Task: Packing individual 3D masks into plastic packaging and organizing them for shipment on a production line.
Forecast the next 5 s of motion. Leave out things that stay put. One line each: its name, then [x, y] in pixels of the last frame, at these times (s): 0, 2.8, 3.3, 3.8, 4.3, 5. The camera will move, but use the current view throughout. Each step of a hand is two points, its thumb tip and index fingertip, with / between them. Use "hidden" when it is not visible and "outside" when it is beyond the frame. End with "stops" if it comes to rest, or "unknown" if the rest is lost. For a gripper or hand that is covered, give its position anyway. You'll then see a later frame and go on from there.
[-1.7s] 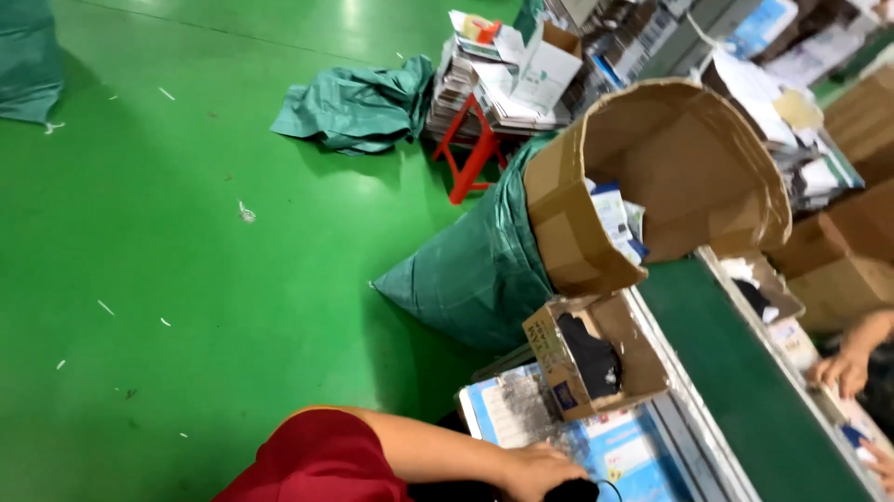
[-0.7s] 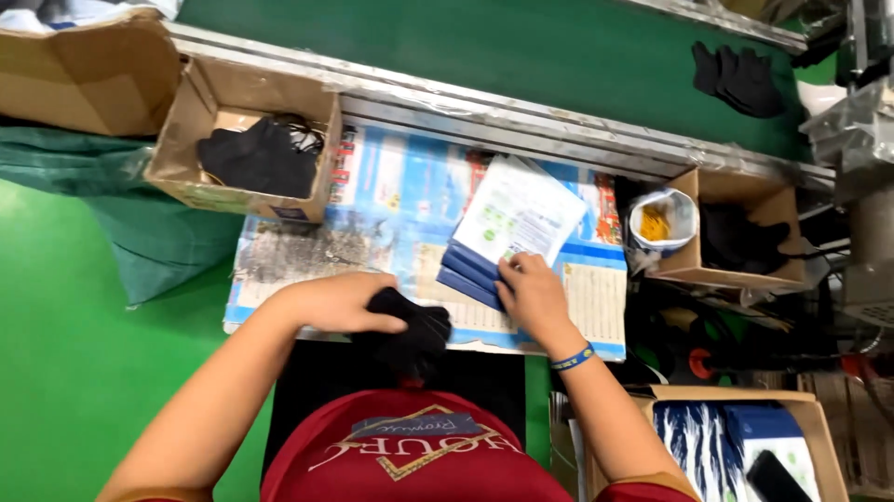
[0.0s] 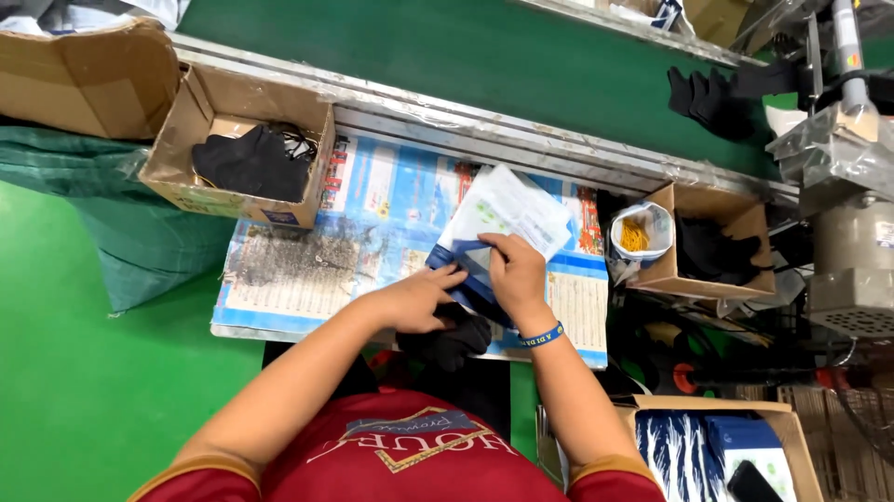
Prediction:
white and blue mask pouch: [506, 234] [471, 348] [475, 349] [520, 347] [498, 356] hidden
left hand: [449, 333]/[457, 316] [444, 354]/[443, 324] [439, 346]/[422, 339] [443, 370]/[432, 354] [441, 366]/[427, 354] [324, 235]/[309, 202]
right hand: [496, 247]/[483, 234] [526, 319]/[525, 313] [488, 335]/[487, 329] [487, 363]/[480, 352] [495, 357]/[489, 351] [527, 277]/[554, 260]

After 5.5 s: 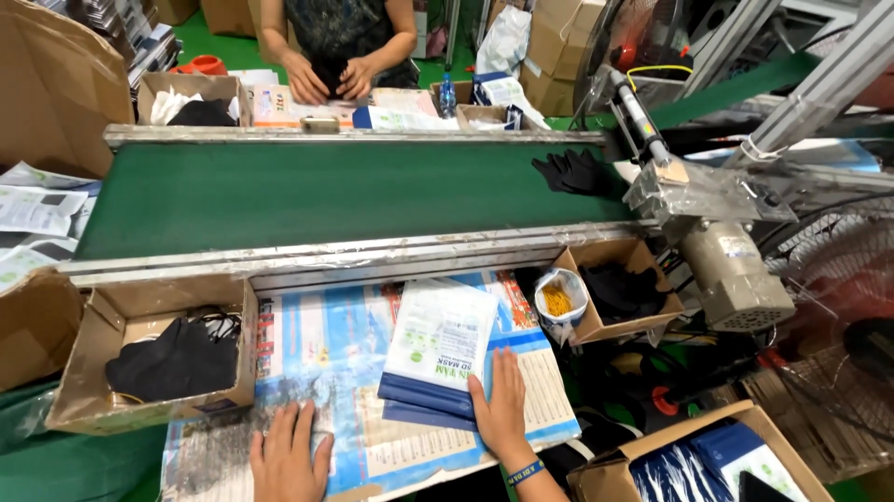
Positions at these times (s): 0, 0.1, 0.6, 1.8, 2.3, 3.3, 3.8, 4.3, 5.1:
stack of black masks: [574, 173] [574, 173] [574, 173] [381, 209] [384, 195] [340, 433] [362, 441] [337, 448] [390, 464]
left hand: [326, 438]/[307, 404] [327, 437]/[310, 404] [332, 439]/[319, 411] [333, 423]/[322, 387] [385, 206]/[343, 185] [353, 454]/[324, 399] [351, 474]/[325, 388] [336, 447]/[321, 391] [394, 452]/[399, 393]
right hand: [470, 381]/[494, 353] [469, 380]/[493, 352] [466, 381]/[488, 353] [390, 224]/[409, 209] [387, 216]/[401, 202] [358, 446]/[368, 411] [377, 459]/[373, 423] [361, 443]/[343, 412] [423, 389]/[423, 385]

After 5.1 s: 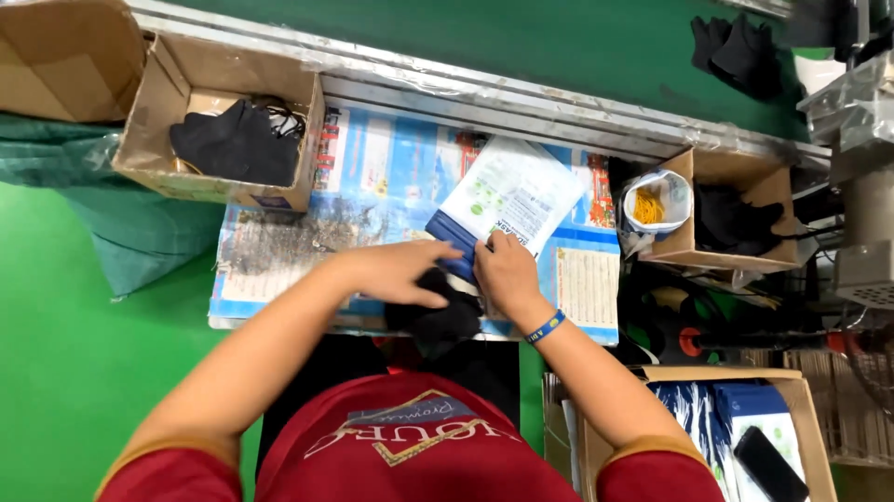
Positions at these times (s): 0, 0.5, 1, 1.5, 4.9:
stack of black masks: [437, 318] [444, 319] [443, 321] [428, 264] hidden
white and blue mask pouch: [506, 206] [503, 201] [506, 202] [500, 213] [495, 320]
left hand: [439, 307]/[458, 253] [455, 309]/[460, 291] [456, 311]/[462, 295] [432, 252]/[446, 228] [465, 345]/[456, 334]
right hand: [480, 258]/[482, 254] [481, 226]/[492, 224] [476, 225]/[468, 210] [481, 231]/[470, 218] [574, 266]/[571, 257]

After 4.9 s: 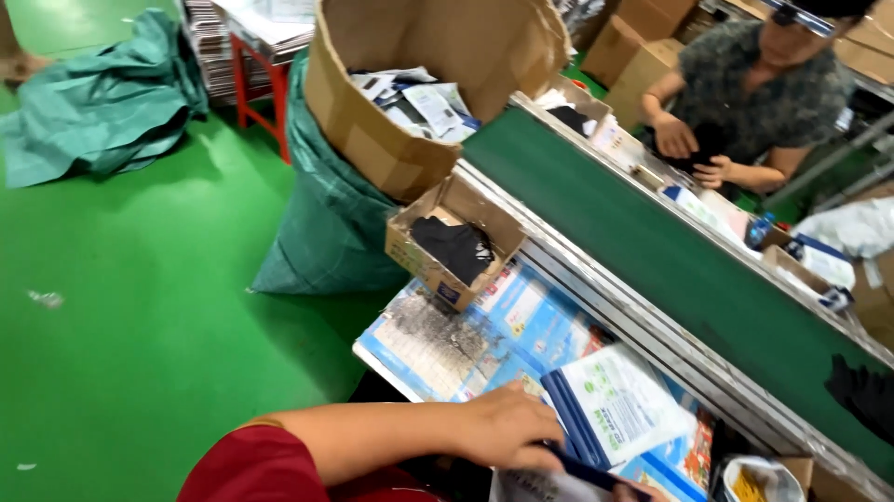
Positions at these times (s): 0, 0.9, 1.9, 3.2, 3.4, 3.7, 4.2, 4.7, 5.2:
white and blue mask pouch: [552, 484] [535, 499] hidden hidden hidden hidden hidden hidden hidden
stack of black masks: [863, 395] [863, 395] [863, 395] [668, 271] [597, 348] [526, 385] [509, 425] [508, 436] [506, 458]
left hand: [551, 467]/[543, 455] [539, 459]/[534, 450] [464, 350]/[469, 322] [638, 283]/[632, 237] [583, 356]/[600, 279] [496, 421]/[523, 353] [481, 419]/[505, 390] [486, 437]/[499, 415] [518, 452]/[545, 419]
right hand: [634, 490]/[634, 479] outside [662, 420]/[675, 406] [687, 298]/[686, 287] [610, 379]/[603, 359] [507, 430]/[532, 384] [510, 443]/[523, 391] [516, 451]/[521, 435] [557, 422]/[561, 420]

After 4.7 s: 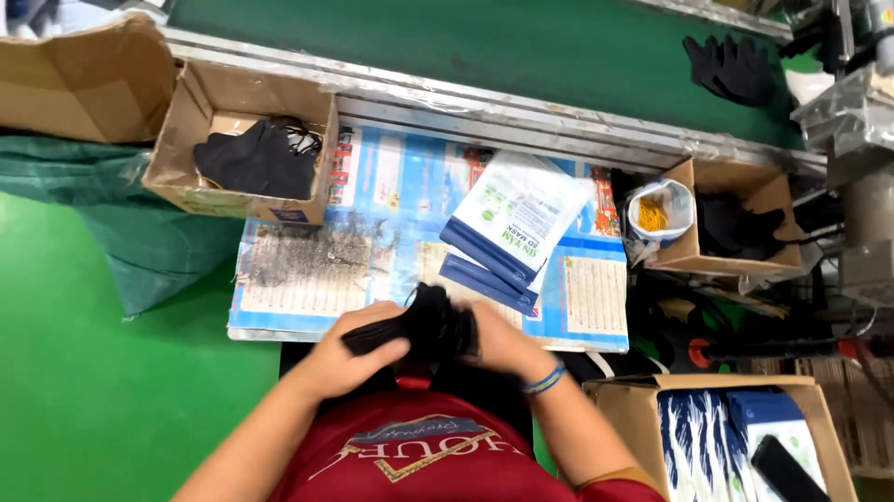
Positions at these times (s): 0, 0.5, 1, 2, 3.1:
stack of black masks: [419, 329] [440, 333] [440, 314] [381, 265] hidden
white and blue mask pouch: [514, 219] [508, 215] [503, 215] [452, 258] [455, 351]
left hand: [392, 351]/[401, 315] [448, 321]/[462, 273] [436, 312]/[441, 295] [412, 280]/[421, 265] [443, 329]/[435, 317]
right hand: [441, 328]/[439, 310] [474, 269]/[477, 264] [476, 242]/[462, 231] [412, 300]/[413, 256] [475, 316]/[480, 320]

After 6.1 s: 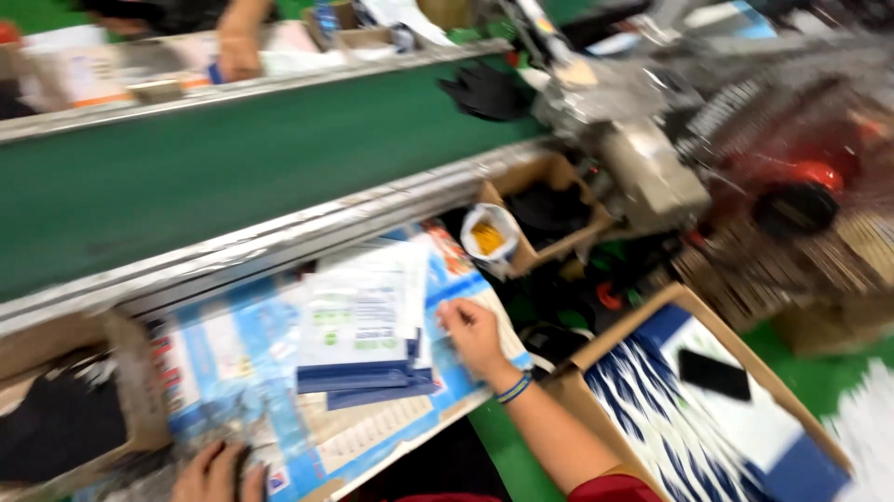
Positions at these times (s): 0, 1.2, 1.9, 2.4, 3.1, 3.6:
stack of black masks: [489, 91] [283, 148] [245, 186] [272, 364] [299, 442] outside
left hand: [256, 464]/[235, 450] [262, 438]/[253, 428] [252, 186]/[191, 186] [279, 390]/[190, 318] [294, 445]/[270, 414] outside
right hand: [443, 309]/[437, 317] [284, 185]/[301, 155] [267, 202]/[284, 172] [334, 380]/[302, 347] [314, 429]/[302, 411] [356, 384]/[342, 368]

